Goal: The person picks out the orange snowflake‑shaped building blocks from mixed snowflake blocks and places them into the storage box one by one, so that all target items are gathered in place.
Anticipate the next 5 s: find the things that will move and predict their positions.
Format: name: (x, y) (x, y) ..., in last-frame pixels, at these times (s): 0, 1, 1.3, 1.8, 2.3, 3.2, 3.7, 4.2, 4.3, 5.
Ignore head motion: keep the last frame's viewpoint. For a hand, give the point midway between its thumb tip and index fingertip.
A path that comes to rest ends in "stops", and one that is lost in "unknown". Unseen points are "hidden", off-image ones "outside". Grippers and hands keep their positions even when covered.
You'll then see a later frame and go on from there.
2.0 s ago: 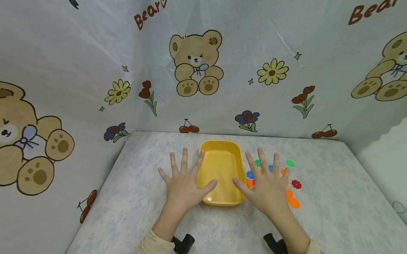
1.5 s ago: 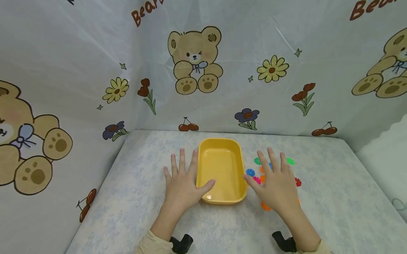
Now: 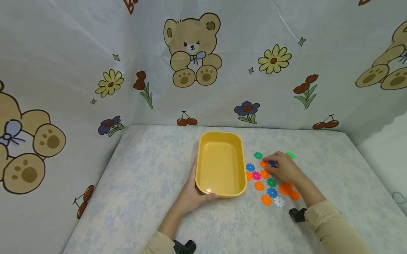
orange snowflake block: (264, 164) (266, 166) (259, 150) (220, 132) (210, 138) (208, 149) stops
right hand: (267, 165) (269, 166) (262, 152) (223, 133) (211, 140) (211, 151) (216, 137) (264, 138) (272, 144) (284, 163)

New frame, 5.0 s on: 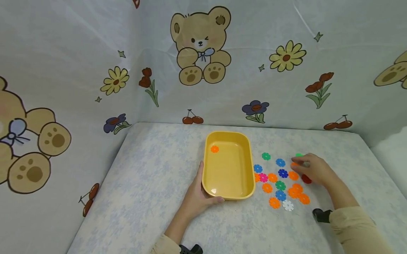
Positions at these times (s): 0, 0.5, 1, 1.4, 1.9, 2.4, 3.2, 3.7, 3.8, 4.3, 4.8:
orange snowflake block: (294, 165) (295, 166) (295, 166) (296, 166) (285, 159) (253, 149) (219, 159) (214, 157) stops
right hand: (294, 165) (295, 168) (296, 168) (295, 168) (285, 159) (254, 150) (221, 159) (215, 159) (215, 159) (216, 162) (232, 148)

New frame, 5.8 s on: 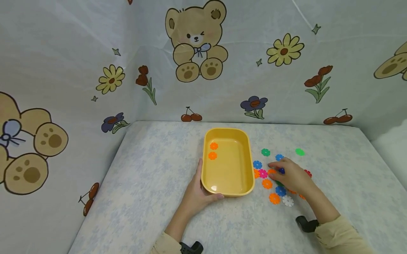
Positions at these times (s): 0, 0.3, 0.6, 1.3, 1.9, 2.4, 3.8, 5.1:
orange snowflake block: (272, 173) (271, 173) (272, 172) (273, 172) (263, 160) (227, 159) (211, 164) (212, 165)
right hand: (271, 172) (271, 173) (271, 174) (271, 175) (264, 162) (228, 161) (212, 164) (256, 174)

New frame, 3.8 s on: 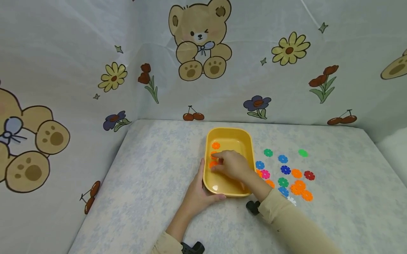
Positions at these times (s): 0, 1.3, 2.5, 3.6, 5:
orange snowflake block: (259, 173) (259, 174) (271, 169) (217, 173) (214, 174)
right hand: (214, 163) (258, 174) (271, 170) (219, 174) (231, 163)

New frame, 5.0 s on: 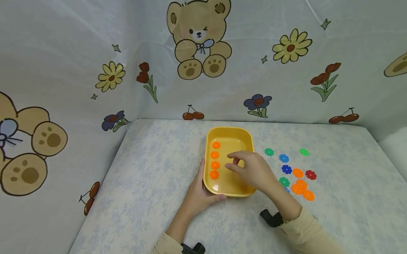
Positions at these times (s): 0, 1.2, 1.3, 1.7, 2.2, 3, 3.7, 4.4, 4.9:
orange snowflake block: (298, 173) (298, 172) (298, 172) (299, 171) (275, 160) (218, 182) (219, 186) stops
right hand: (231, 163) (300, 175) (300, 175) (298, 173) (276, 161) (218, 186) (221, 188) (225, 175) (268, 167)

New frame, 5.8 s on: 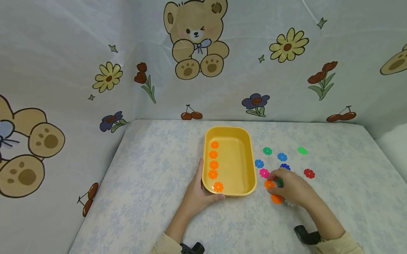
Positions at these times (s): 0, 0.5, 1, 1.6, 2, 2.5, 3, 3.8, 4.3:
orange snowflake block: (270, 184) (271, 184) (272, 185) (273, 182) (263, 154) (237, 143) (230, 144) stops
right hand: (270, 188) (269, 188) (270, 188) (272, 183) (264, 157) (238, 145) (233, 148) (233, 144) (268, 145)

